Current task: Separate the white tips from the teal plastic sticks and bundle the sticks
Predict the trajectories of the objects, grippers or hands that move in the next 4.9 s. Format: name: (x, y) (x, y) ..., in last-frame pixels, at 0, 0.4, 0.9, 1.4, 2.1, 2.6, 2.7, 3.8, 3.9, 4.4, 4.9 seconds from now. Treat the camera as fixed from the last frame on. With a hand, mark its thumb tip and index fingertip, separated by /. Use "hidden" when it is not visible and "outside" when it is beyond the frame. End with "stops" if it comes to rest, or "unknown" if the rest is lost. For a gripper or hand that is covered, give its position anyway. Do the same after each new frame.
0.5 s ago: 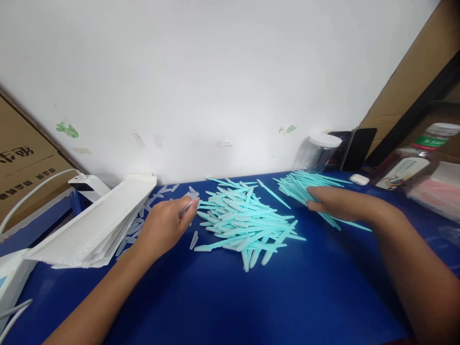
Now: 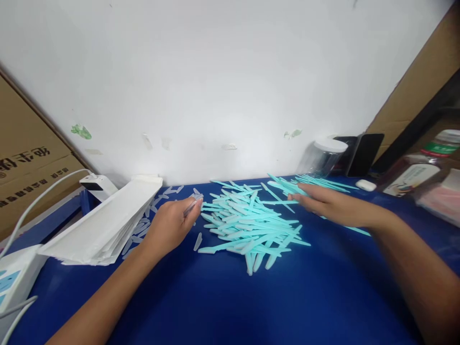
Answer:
bunch of teal plastic sticks: (288, 196) (270, 193) (263, 206) (261, 209) (261, 212) (258, 217) (258, 218) (254, 227) (254, 226) (259, 233) (258, 242)
handful of translucent white tips: (191, 206) (195, 211) (199, 212) (198, 214) (194, 212) (188, 214) (186, 214) (198, 238) (199, 238) (188, 210) (195, 216)
left hand: (201, 202)/(185, 219) (210, 202)/(198, 227) (213, 202)/(211, 225) (213, 203)/(212, 224) (210, 201)/(211, 216) (204, 199)/(207, 206) (202, 197)/(207, 206) (215, 221)/(222, 220) (217, 224)/(225, 224) (201, 194)/(201, 213) (210, 201)/(209, 219)

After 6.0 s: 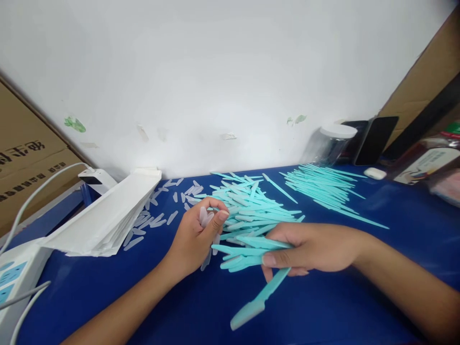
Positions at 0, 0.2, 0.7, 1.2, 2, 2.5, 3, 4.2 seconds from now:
bunch of teal plastic sticks: (256, 251) (264, 238) (260, 233) (259, 235) (259, 236) (258, 233) (259, 231) (264, 205)
handful of translucent white tips: (206, 218) (203, 212) (202, 239) (203, 243) (204, 248) (202, 247) (200, 241) (196, 228)
left hand: (230, 208)/(225, 216) (225, 201)/(223, 210) (227, 208)/(234, 220) (233, 216)/(241, 232) (235, 215)/(244, 234) (229, 209)/(238, 231) (222, 204)/(230, 225) (210, 231)/(195, 246)
right hand: (266, 266)/(272, 286) (272, 251)/(277, 257) (268, 246)/(266, 243) (267, 245)/(268, 244) (265, 249)/(268, 249) (265, 248)/(272, 247) (266, 245)/(275, 243) (265, 218)/(308, 214)

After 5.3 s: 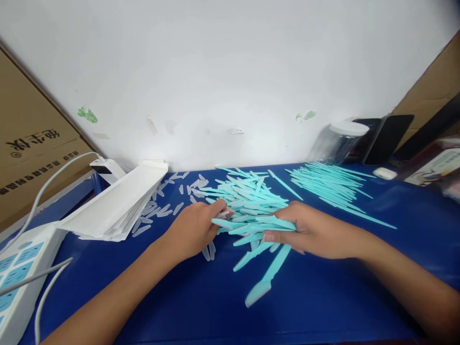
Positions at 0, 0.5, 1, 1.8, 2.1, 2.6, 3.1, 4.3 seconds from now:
bunch of teal plastic sticks: (260, 230) (268, 243) (271, 246) (267, 247) (263, 248) (258, 251) (260, 242) (267, 271)
handful of translucent white tips: (224, 213) (219, 208) (226, 214) hidden hidden hidden hidden (233, 242)
translucent white tip: hidden hidden hidden (231, 240) (247, 290) stops
left hand: (215, 219)/(220, 222) (219, 197)/(210, 205) (230, 202)/(218, 207) (234, 209)/(221, 214) (238, 210)/(223, 219) (241, 214)/(229, 224) (230, 199)/(225, 215) (241, 209)/(254, 228)
right hand: (263, 245)/(281, 246) (265, 237)/(264, 258) (262, 229)/(286, 252) (257, 234)/(270, 241) (255, 240)/(276, 244) (253, 244)/(266, 267) (267, 239)/(280, 243) (263, 271)/(286, 320)

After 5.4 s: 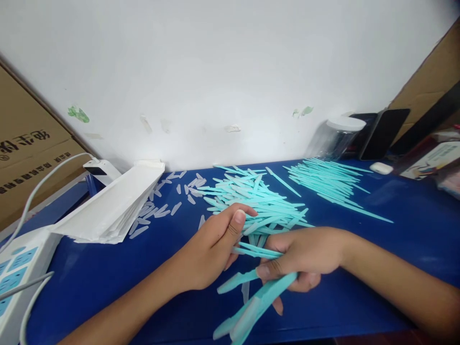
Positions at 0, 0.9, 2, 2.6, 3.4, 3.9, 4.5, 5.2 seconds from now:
bunch of teal plastic sticks: (262, 272) (259, 272) (262, 272) (258, 274) (257, 263) (260, 201) (245, 214) (245, 215)
handful of translucent white tips: hidden hidden (231, 237) (233, 234) (226, 233) (207, 219) (220, 225) (219, 223)
left hand: (244, 212)/(257, 217) (245, 209)/(261, 229) (227, 208)/(251, 213) (224, 204)/(245, 196) (226, 197)/(239, 201) (202, 179)/(221, 191) (216, 186)/(223, 189) (212, 185)/(220, 189)
right hand: (256, 275)/(279, 322) (250, 273)/(269, 314) (259, 273)/(292, 315) (254, 280)/(281, 316) (256, 264)/(286, 291) (279, 210)/(278, 213) (259, 210)/(270, 219) (260, 212)/(269, 223)

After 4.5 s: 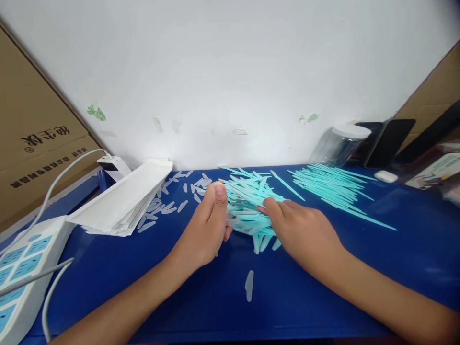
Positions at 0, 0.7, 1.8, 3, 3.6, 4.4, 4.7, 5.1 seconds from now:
bunch of teal plastic sticks: (252, 213) (251, 214) (252, 216) (253, 212) (254, 215) (260, 203) (263, 202) (260, 205)
left hand: (228, 183)/(231, 188) (224, 182)/(228, 187) (228, 183)/(229, 189) (239, 193)/(222, 175) (251, 201)/(236, 183) (234, 189)/(236, 199) (245, 201)/(243, 208) (243, 205)/(241, 213)
right hand: (266, 209)/(276, 219) (266, 211)/(275, 223) (268, 210)/(277, 223) (267, 210)/(275, 221) (268, 215)/(272, 221) (279, 203)/(282, 208) (278, 201)/(283, 205) (272, 204)/(279, 211)

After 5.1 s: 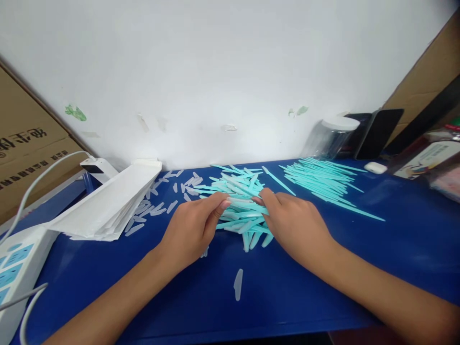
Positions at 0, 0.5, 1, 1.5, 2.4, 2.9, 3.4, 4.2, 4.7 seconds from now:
bunch of teal plastic sticks: (247, 203) (246, 207) (246, 213) (266, 180) (267, 192) (271, 183) (268, 184) (268, 187) (271, 186)
left hand: (228, 204)/(228, 212) (229, 208)/(220, 222) (228, 212)/(225, 222) (192, 181)/(197, 187) (213, 189)/(208, 206) (239, 295)/(247, 280) (254, 276)/(242, 265) (214, 193)/(219, 189) (210, 194)/(212, 190)
right hand: (260, 202)/(267, 208) (264, 201)/(267, 212) (263, 205)/(263, 217) (270, 191)/(271, 196) (260, 197)/(263, 205) (263, 185)/(266, 195) (263, 188)/(265, 197) (264, 192)/(265, 198) (262, 189)/(272, 201)

